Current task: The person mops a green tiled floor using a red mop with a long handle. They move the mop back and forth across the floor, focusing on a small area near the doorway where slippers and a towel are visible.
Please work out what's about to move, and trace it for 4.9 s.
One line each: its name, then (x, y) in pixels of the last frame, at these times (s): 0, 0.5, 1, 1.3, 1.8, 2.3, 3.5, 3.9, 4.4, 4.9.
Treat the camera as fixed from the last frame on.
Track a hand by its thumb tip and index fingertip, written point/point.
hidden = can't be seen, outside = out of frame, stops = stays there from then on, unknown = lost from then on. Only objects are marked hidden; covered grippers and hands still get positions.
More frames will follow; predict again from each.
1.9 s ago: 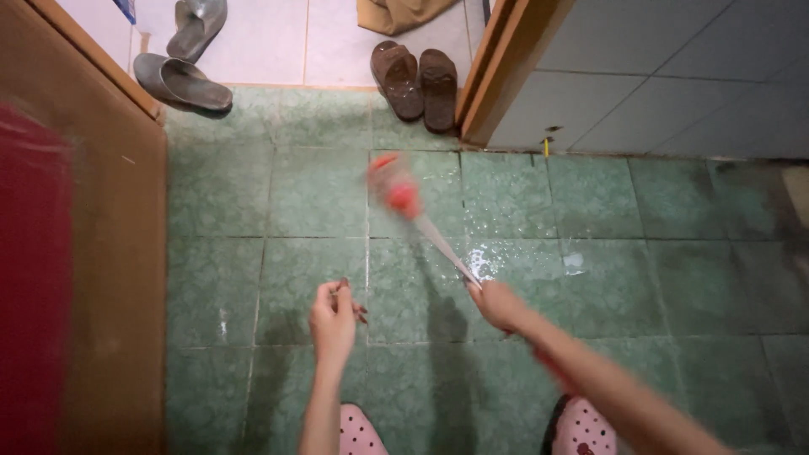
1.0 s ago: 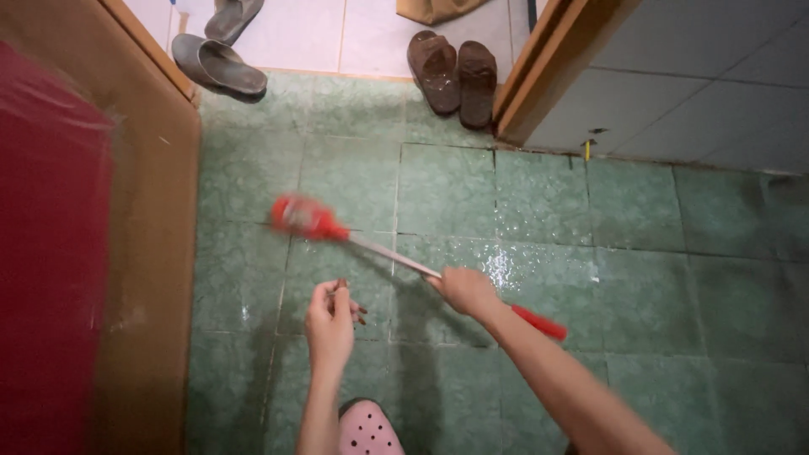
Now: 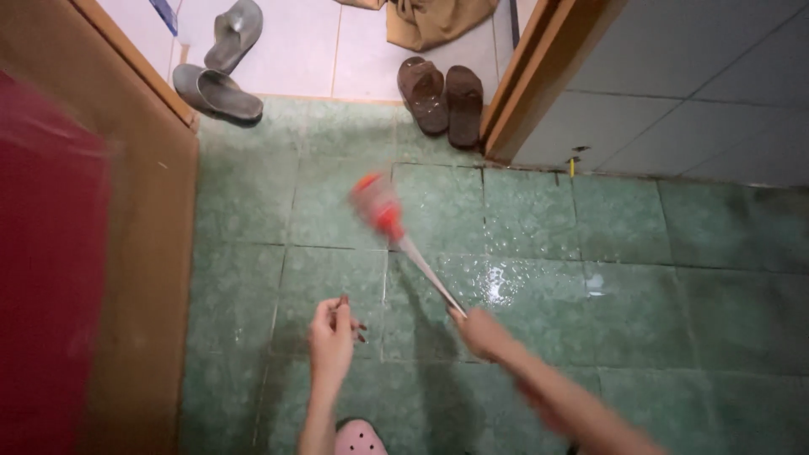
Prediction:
red long-handled scrub mop: (453, 301) (502, 308) (523, 317) (518, 302) (542, 306) (504, 337) (376, 326) (362, 320) (353, 305) (333, 326)
left hand: (344, 303)/(348, 308) (372, 247)/(377, 246) (369, 278)/(371, 278) (368, 282)/(371, 301) (370, 268)/(350, 302) (358, 274)/(364, 302) (204, 295)/(218, 308) (224, 296)/(241, 304) (233, 301)/(249, 307) (230, 312)/(244, 329)
right hand: (450, 310)/(460, 331) (500, 317)/(519, 334) (511, 318)/(520, 346) (519, 321)/(527, 348) (537, 309)/(545, 338) (523, 348)/(542, 353) (394, 339)/(420, 347) (380, 335)/(405, 340) (346, 310)/(347, 334) (338, 345)/(345, 358)

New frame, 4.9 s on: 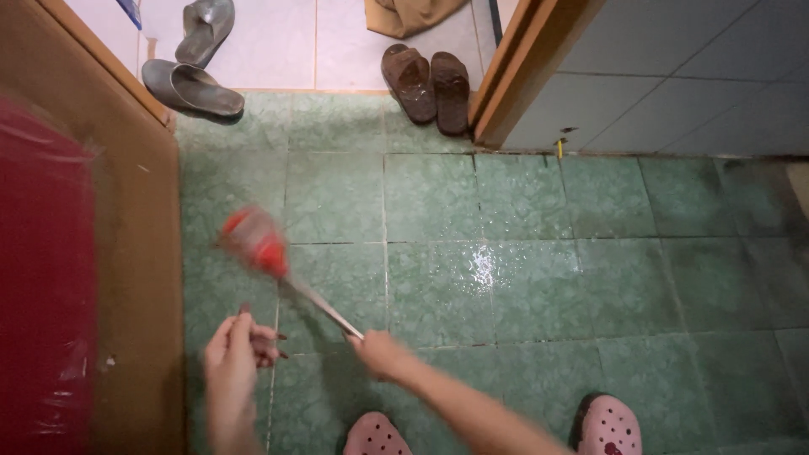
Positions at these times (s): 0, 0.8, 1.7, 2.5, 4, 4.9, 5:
red long-handled scrub mop: (344, 324) (388, 307) (378, 301) (436, 277) (506, 301) (536, 277) (534, 289)
left hand: (245, 318)/(262, 333) (263, 310)/(274, 330) (297, 309)/(307, 317) (276, 309)/(293, 317) (347, 293)/(355, 303) (354, 283)/(361, 300) (360, 289)/(366, 301)
right hand: (351, 342)/(358, 354) (401, 319)/(424, 327) (382, 314)/(406, 333) (441, 292)/(455, 311) (519, 311)/(546, 324) (540, 290)/(548, 318) (539, 299)/(550, 326)

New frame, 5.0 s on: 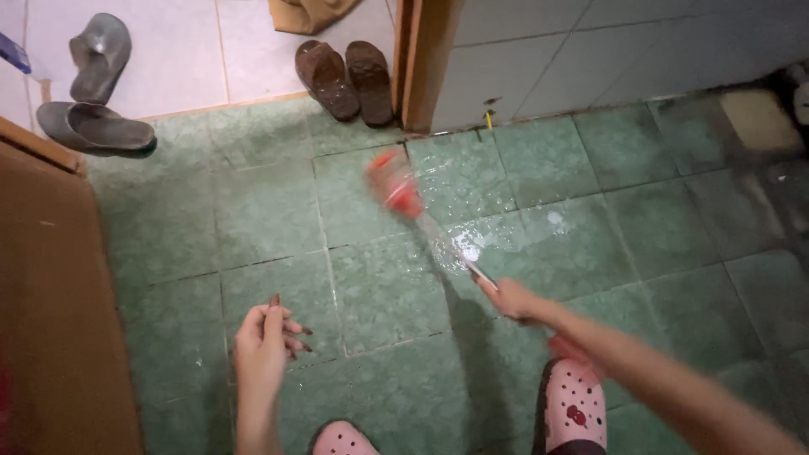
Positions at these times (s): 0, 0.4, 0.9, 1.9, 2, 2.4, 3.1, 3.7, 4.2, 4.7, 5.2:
red long-handled scrub mop: (475, 272) (519, 275) (522, 315) (598, 294) (597, 291) (608, 302) (609, 314) (610, 327) (653, 337) (686, 337) (662, 328)
left hand: (278, 311)/(287, 321) (309, 290)/(317, 303) (426, 249)/(432, 261) (484, 207)/(488, 222) (489, 204)/(494, 218) (464, 206)/(466, 219) (470, 202)/(474, 220) (472, 206)/(475, 217) (452, 206)/(455, 216) (443, 208)/(447, 218) (445, 202)/(449, 213)
right hand: (481, 282)/(497, 305) (514, 278)/(533, 313) (534, 326)/(559, 349) (595, 300)/(601, 329) (593, 294)/(594, 331) (601, 303)/(600, 334) (602, 314)/(601, 348) (614, 344)/(621, 365) (669, 345)/(692, 374) (680, 338)/(681, 377) (654, 331)/(659, 363)

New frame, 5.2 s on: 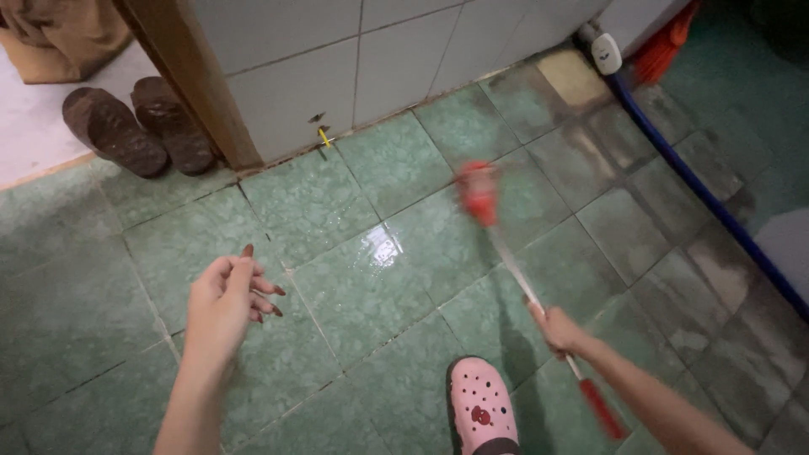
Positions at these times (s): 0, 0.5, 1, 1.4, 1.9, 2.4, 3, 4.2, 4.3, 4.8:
red long-handled scrub mop: (532, 298) (452, 315) (449, 281) (441, 276) (415, 262) (432, 293) (358, 272) (248, 318) (205, 324) (281, 321)
left hand: (247, 263)/(260, 272) (259, 266)/(268, 273) (266, 264)/(276, 271) (265, 258)/(276, 267) (258, 249)/(270, 259) (255, 257)/(266, 265) (245, 260)/(253, 266) (236, 397)/(243, 399) (136, 399)/(153, 424) (275, 365)/(271, 395)
right hand: (526, 304)/(537, 333) (465, 325)/(486, 337) (468, 290)/(490, 298) (460, 281)/(486, 295) (418, 272)/(436, 292) (430, 306)/(443, 328) (379, 282)/(402, 293) (250, 310)/(250, 339) (250, 316)/(257, 339) (332, 278)/(334, 282)

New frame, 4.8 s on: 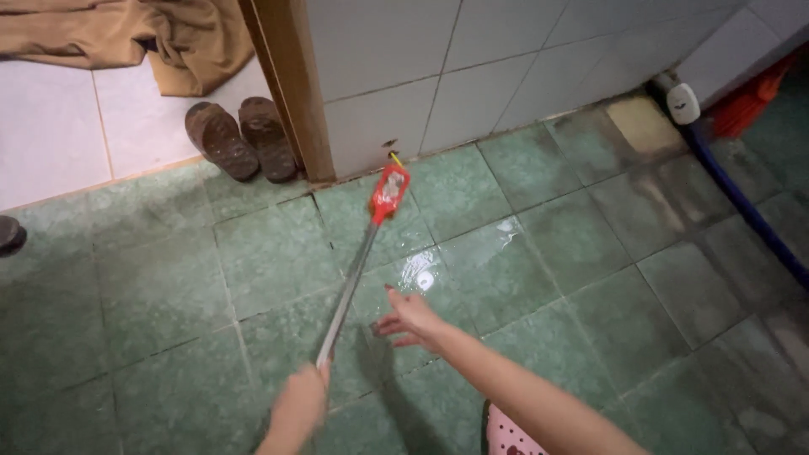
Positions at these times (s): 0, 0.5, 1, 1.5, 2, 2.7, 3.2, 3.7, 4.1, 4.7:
red long-handled scrub mop: (336, 324) (471, 276) (536, 259) (497, 277) (515, 265) (516, 275) (526, 255) (544, 262) (538, 255) (500, 269)
left hand: (326, 363)/(319, 391) (439, 340)/(428, 356) (364, 285)/(365, 287) (339, 272)/(345, 275) (337, 273)/(344, 277) (332, 257)/(341, 263) stops
right hand: (390, 291)/(389, 295) (461, 286)/(438, 303) (533, 268)/(537, 285) (510, 298)/(519, 310) (525, 286)/(535, 297) (530, 294)/(542, 304) (538, 279)/(546, 289) (539, 271)/(539, 284) (529, 266)/(531, 280) (511, 290)/(524, 301)

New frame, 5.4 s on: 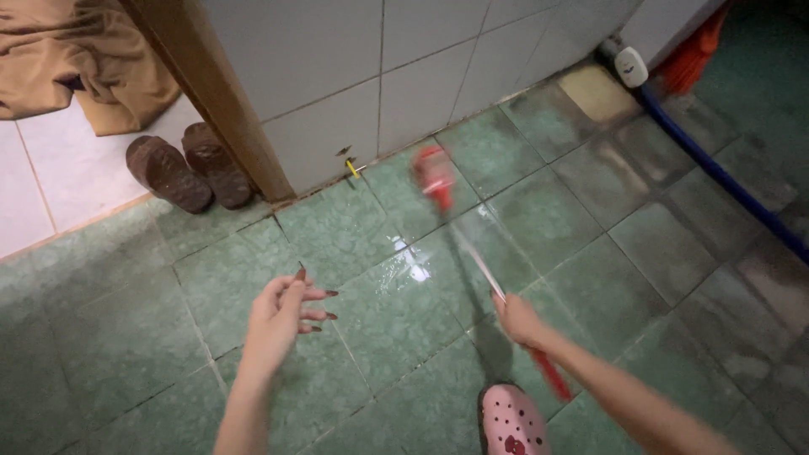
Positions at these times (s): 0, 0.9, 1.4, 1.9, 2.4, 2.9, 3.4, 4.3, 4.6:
red long-handled scrub mop: (487, 273) (502, 304) (533, 312) (587, 336) (606, 318) (550, 300) (512, 255) (436, 306) (415, 288)
left hand: (299, 280)/(312, 285) (304, 289)/(315, 288) (314, 292)/(323, 299) (323, 296)/(329, 302) (322, 296)/(330, 304) (318, 299)/(326, 306) (313, 301)/(320, 307) (231, 313)/(242, 310) (236, 369)/(253, 378)
right hand: (495, 297)/(499, 313) (515, 332)/(524, 352) (553, 334)/(564, 347) (604, 359)/(614, 378) (623, 348)/(622, 365) (553, 327)/(551, 344) (516, 278)/(521, 305) (456, 323)/(471, 329) (430, 314)/(444, 325)

